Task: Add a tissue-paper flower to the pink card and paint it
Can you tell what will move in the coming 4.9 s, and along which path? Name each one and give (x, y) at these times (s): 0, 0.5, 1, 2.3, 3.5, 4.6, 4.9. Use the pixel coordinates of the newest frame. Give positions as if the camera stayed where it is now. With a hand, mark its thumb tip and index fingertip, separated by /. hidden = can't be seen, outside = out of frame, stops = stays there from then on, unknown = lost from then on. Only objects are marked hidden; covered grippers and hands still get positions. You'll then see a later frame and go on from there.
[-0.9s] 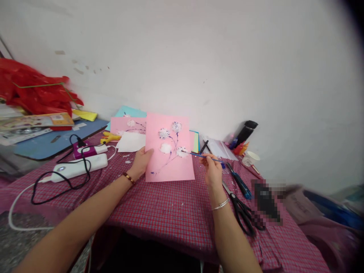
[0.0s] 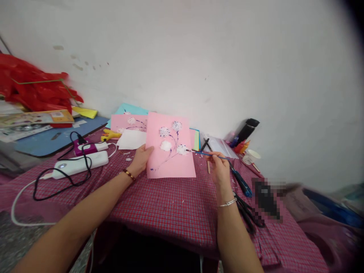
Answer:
thin blue paintbrush: (209, 154) (213, 154) (214, 155) (193, 158) (197, 157) (212, 155) (214, 156)
right hand: (211, 155)/(208, 155) (217, 155)/(215, 155) (218, 154)/(215, 155) (192, 158)/(188, 154) (199, 157)/(194, 156) (210, 153)/(205, 152) (212, 153)/(207, 153)

